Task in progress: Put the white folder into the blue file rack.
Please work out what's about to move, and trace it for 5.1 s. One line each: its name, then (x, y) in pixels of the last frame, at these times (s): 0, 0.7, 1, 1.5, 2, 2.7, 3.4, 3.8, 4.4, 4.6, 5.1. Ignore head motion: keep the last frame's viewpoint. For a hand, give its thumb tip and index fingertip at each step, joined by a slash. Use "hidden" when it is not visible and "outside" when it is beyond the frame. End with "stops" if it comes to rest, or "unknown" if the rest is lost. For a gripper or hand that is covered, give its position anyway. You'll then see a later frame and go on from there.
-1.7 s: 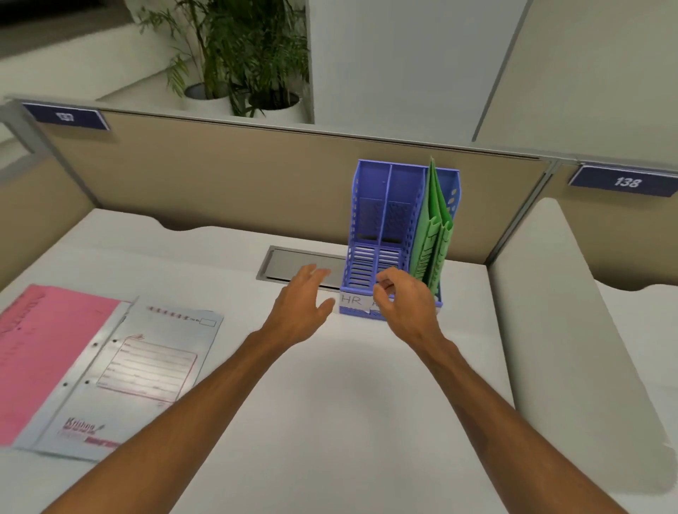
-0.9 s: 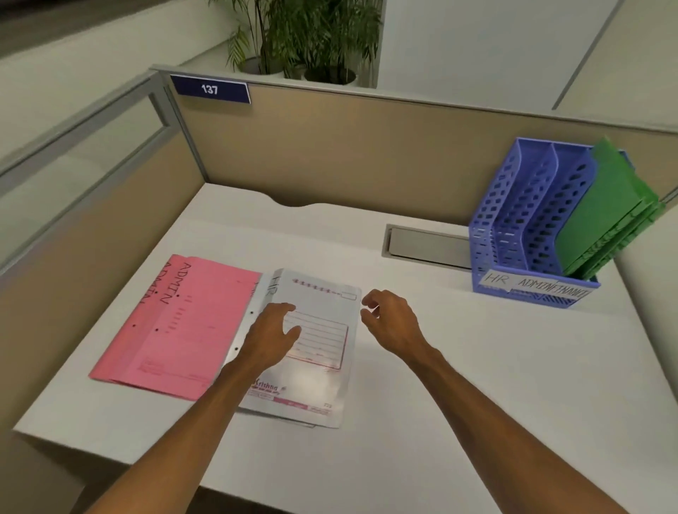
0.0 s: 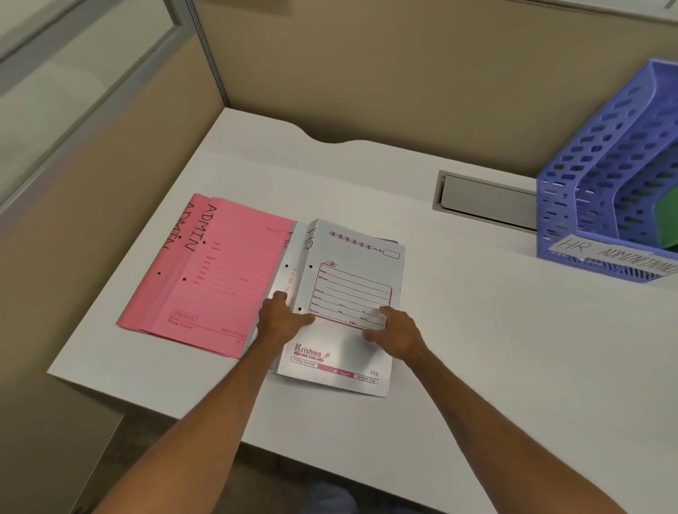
white HR folder with printed form cover: (344, 307) (429, 230) (605, 168) outside outside outside (633, 149) (645, 152) stops
white glossy HR folder: (286, 273) (286, 273) (286, 273) (286, 273) (286, 273) (286, 273) (286, 273) (286, 273) (286, 273) (286, 273) (317, 304)
left hand: (316, 317)/(287, 299) (418, 259)/(393, 229) (546, 270)/(521, 229) outside outside (593, 268)/(596, 222) (589, 267)/(584, 220) (585, 257)/(568, 216) (371, 299)/(348, 267) (306, 316)/(282, 289) (281, 318)/(262, 300)
right hand: (362, 332)/(375, 314) (431, 219)/(439, 219) (560, 179)/(597, 179) outside outside outside (606, 201)/(635, 185) (634, 225)/(638, 223) (434, 295)/(433, 285) (373, 319)/(378, 306) (348, 319)/(364, 309)

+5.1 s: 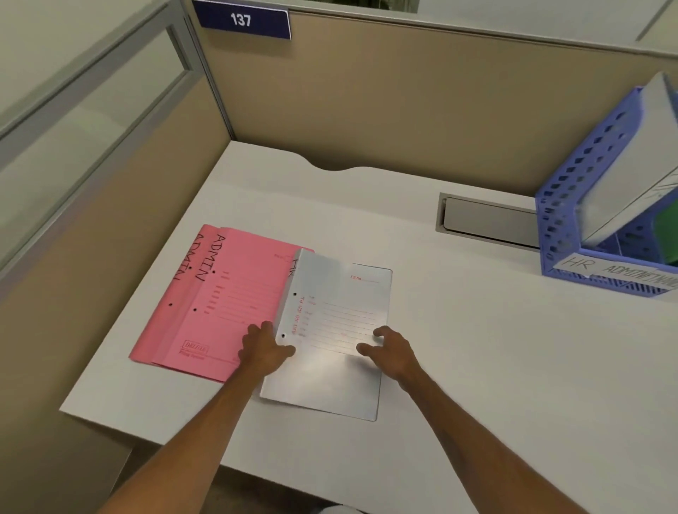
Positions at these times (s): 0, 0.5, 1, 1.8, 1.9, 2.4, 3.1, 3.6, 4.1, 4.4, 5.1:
white HR folder with printed form cover: (634, 170) (634, 170) (634, 170) (634, 170) (634, 170) (636, 162) (634, 150) (622, 187) (618, 184) (617, 185) (630, 173)
white glossy HR folder: (328, 332) (378, 285) (564, 219) outside outside outside outside outside outside outside (658, 184)
left hand: (292, 347)/(273, 329) (357, 297)/(352, 276) (558, 311)/(549, 269) outside outside outside (674, 185)/outside (672, 192)/outside (660, 193)/outside (659, 196)/outside (677, 208)/outside
right hand: (359, 346)/(375, 334) (378, 257)/(390, 269) (554, 232)/(567, 229) outside outside outside outside outside outside outside (627, 235)/(646, 221)

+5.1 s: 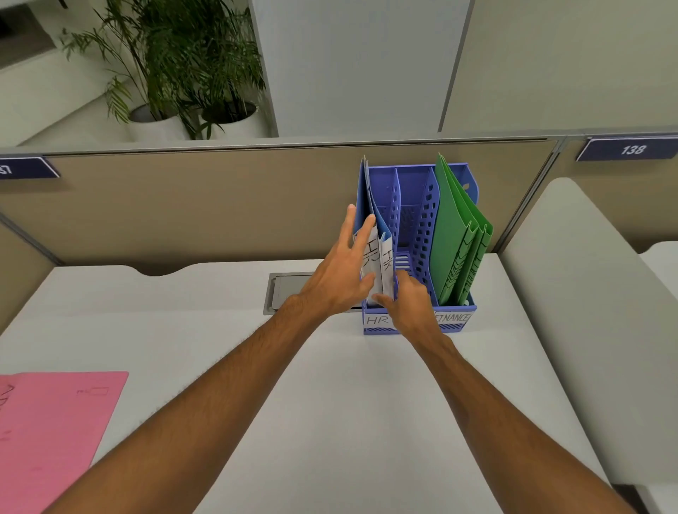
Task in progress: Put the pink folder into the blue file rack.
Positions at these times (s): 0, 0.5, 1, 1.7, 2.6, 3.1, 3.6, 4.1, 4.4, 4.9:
white glossy HR folder: (386, 246) (384, 263) stops
pink ADMIN folder with red print: (55, 435) (55, 435) (55, 435) outside outside outside (18, 363) (200, 277) (328, 204) (519, 47)
left hand: (373, 274)/(371, 214) (268, 357)/(254, 315) (37, 484)/(38, 440) outside outside outside (78, 454)/(51, 416) (256, 395)/(217, 345) (327, 360)/(295, 302) (379, 291)/(369, 228)
right hand: (374, 295)/(391, 278) (328, 328)/(333, 321) (121, 431)/(131, 418) (15, 511)/(50, 477) outside/(21, 466) outside (13, 372)/(74, 349) (189, 322)/(235, 286) (304, 274)/(350, 238) (457, 171)/(515, 149)

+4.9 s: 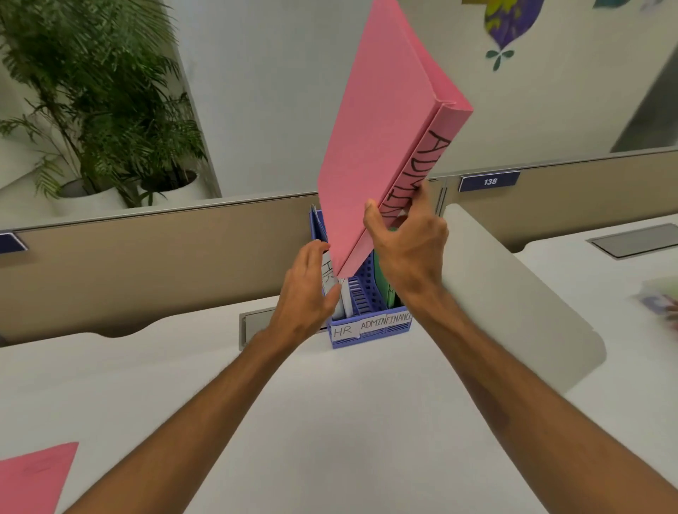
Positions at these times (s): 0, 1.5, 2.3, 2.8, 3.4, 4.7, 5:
white HR folder with printed form cover: (327, 265) (317, 244) (318, 240) (320, 255) stops
white glossy HR folder: (345, 295) (338, 261) (338, 258) (340, 277) stops
pink ADMIN folder with red print: (387, 143) (364, 237) (360, 252) (359, 269) stops
pink ADMIN folder with black print: (34, 482) (34, 482) (34, 482) (34, 482) (34, 482) outside outside
left hand: (342, 283)/(329, 243) (347, 283)/(343, 247) (353, 282)/(345, 243) (309, 332)/(285, 295) outside/(37, 482) outside outside
right hand: (372, 197)/(396, 185) (359, 272)/(374, 263) (363, 295)/(376, 282) (327, 315)/(332, 313) (161, 440)/(166, 426) outside outside

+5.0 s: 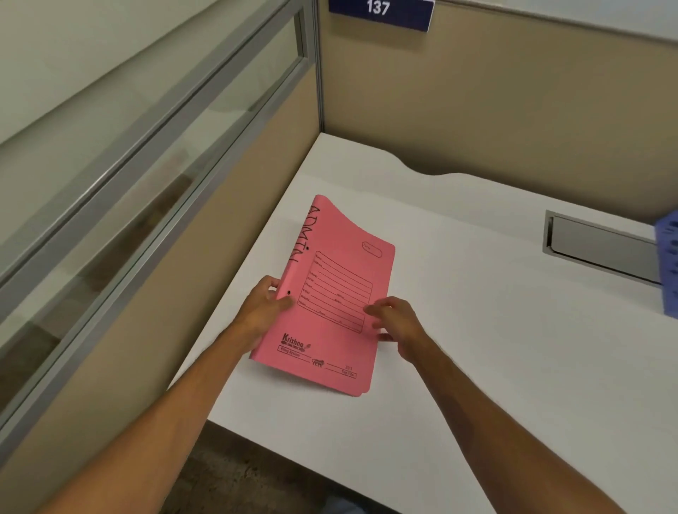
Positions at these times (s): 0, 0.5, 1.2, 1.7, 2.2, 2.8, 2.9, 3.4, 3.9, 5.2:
pink ADMIN folder with black print: (328, 297) (465, 192) outside outside outside outside outside outside outside outside
left hand: (297, 296)/(290, 291) (460, 283)/(456, 264) outside outside outside outside outside outside outside outside
right hand: (364, 303)/(370, 303) (460, 234)/(476, 227) outside unknown

